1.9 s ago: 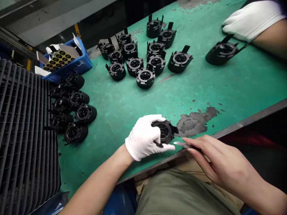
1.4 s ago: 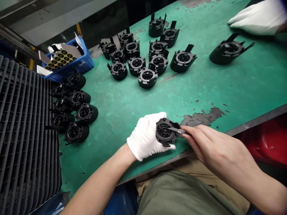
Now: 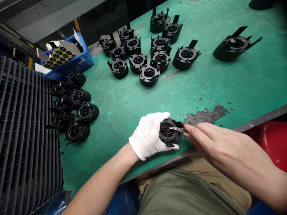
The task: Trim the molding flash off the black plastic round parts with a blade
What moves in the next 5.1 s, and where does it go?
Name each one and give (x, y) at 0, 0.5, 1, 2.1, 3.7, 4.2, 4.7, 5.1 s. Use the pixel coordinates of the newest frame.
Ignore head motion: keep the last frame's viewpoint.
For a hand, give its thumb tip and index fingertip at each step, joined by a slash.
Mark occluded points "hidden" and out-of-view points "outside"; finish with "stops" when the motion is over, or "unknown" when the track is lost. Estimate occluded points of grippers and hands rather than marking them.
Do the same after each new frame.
black plastic round part: (169, 131) (169, 131) (168, 130) (168, 131) (152, 118) (151, 118) (160, 129) (161, 129)
metal trimming blade: (181, 130) (181, 135) (181, 133) (192, 130) hidden hidden (208, 128) (183, 125)
left hand: (181, 151)/(169, 115) (182, 150)/(169, 115) (187, 155)/(166, 122) (183, 150)/(167, 118) (138, 123)/(137, 111) (164, 132)/(137, 103) (168, 148)/(153, 109) (175, 148)/(158, 109)
right hand: (199, 134)/(185, 130) (205, 144)/(182, 136) (188, 140)/(185, 132) (198, 139)/(191, 128) unknown

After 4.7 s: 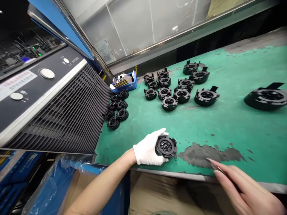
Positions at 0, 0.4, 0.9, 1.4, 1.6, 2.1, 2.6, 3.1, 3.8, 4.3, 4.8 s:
black plastic round part: (166, 146) (168, 148) (169, 149) (170, 150) (170, 149) (170, 149) (169, 148) (170, 148) (169, 149) (173, 145) (174, 147)
metal trimming blade: (219, 169) (187, 151) (184, 149) (183, 148) (183, 149) (183, 150) (182, 151) (183, 152) (184, 154) (194, 155) (186, 154)
left hand: (168, 166)/(166, 129) (175, 170)/(171, 131) (178, 172)/(175, 144) (176, 169)/(174, 146) (176, 170)/(174, 146) (177, 170)/(176, 143) (177, 171)/(175, 141) (176, 170)/(174, 141) (176, 171)/(175, 142) (182, 167)/(177, 132) (182, 169)/(179, 137)
right hand: (216, 176)/(208, 157) (202, 158)/(183, 147) (206, 154)/(181, 145) (206, 151)/(181, 143) (207, 154)/(185, 146) (208, 159)/(180, 145) (205, 161)/(179, 144) (209, 165)/(181, 146) (201, 157)/(183, 150) (206, 163)/(189, 147) (208, 165)/(186, 150)

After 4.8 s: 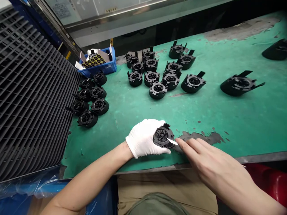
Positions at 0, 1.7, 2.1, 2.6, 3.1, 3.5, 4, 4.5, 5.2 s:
black plastic round part: (163, 137) (164, 143) (165, 145) (164, 144) (165, 143) (166, 146) (166, 146) (167, 145) (168, 144)
metal trimming blade: (177, 143) (183, 145) (182, 146) (179, 147) (188, 158) (183, 152) (184, 153) (192, 150) (185, 153)
left hand: (172, 157)/(168, 126) (168, 165)/(171, 126) (167, 162)/(170, 129) (168, 162)/(168, 131) (176, 166)/(168, 137) (174, 167)/(169, 134) (176, 169)/(168, 134) (174, 164)/(171, 133) (180, 166)/(166, 133)
right hand: (197, 152)/(177, 140) (187, 151)/(177, 143) (204, 155)/(180, 142) (195, 148)/(178, 145) (195, 164)/(182, 148) (205, 159)/(182, 148) (205, 159)/(180, 149) (208, 160)/(187, 143) (194, 164)/(182, 143)

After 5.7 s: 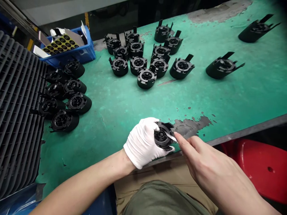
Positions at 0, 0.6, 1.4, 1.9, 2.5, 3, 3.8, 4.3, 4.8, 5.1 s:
black plastic round part: (162, 136) (162, 132) (164, 135) (164, 135) (159, 128) (161, 132) (163, 133) (161, 133) (162, 136) (162, 136)
metal trimming blade: (175, 139) (187, 137) (180, 133) (178, 132) (193, 117) (178, 135) (178, 134) (177, 138) (176, 142) (177, 139)
left hand: (173, 149)/(161, 128) (165, 143)/(160, 117) (172, 158)/(172, 119) (173, 157)/(172, 119) (180, 153)/(161, 124) (174, 154)/(158, 112) (168, 146)/(164, 121) (166, 146)/(164, 115) (174, 152)/(162, 137) (174, 153)/(163, 134)
right hand: (195, 153)/(175, 134) (200, 145)/(181, 129) (198, 133)/(174, 129) (192, 129)/(172, 132) (195, 120)/(182, 118) (187, 142)/(175, 129) (206, 140)/(177, 131) unknown

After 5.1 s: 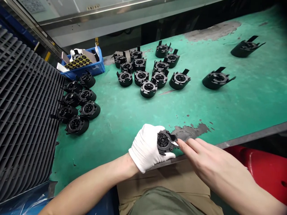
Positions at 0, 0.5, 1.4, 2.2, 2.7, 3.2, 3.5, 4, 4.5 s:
metal trimming blade: (178, 145) (176, 146) (176, 141) (184, 139) (179, 135) (180, 138) (186, 146) (180, 149) (179, 145)
left hand: (176, 158)/(164, 140) (175, 157)/(164, 139) (175, 151)/(163, 130) (177, 160)/(167, 129) (177, 158)/(168, 133) (172, 154)/(167, 132) (176, 162)/(165, 125) (179, 154)/(167, 143) (178, 154)/(168, 144)
right hand: (198, 153)/(177, 140) (197, 153)/(177, 143) (190, 147)/(178, 140) (189, 144)/(179, 134) (193, 136)/(177, 132) (190, 138)/(177, 137) (199, 150)/(181, 140) (201, 156)/(179, 143) (196, 151)/(179, 141)

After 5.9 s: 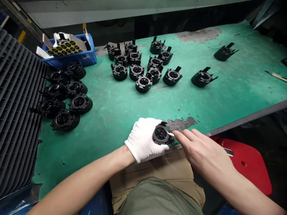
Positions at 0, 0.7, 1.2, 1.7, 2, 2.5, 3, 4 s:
black plastic round part: (161, 135) (160, 130) (154, 127) (154, 128) (152, 128) (145, 135) (139, 139) (143, 140)
metal trimming blade: (173, 134) (185, 126) (191, 113) (179, 117) (178, 116) (183, 127) (158, 148) (155, 146)
left hand: (169, 144)/(162, 135) (159, 134)/(157, 115) (162, 144)/(144, 113) (149, 123)/(146, 111) (149, 119)/(148, 118) (156, 152)/(145, 122) (142, 147)/(140, 129) (140, 145)/(143, 124)
right hand: (188, 139)/(174, 134) (180, 126)/(175, 121) (186, 115)/(181, 110) (177, 118)/(173, 112) (176, 118)/(172, 112) (181, 131)/(177, 126) (164, 151)/(155, 148) (169, 152)/(155, 146)

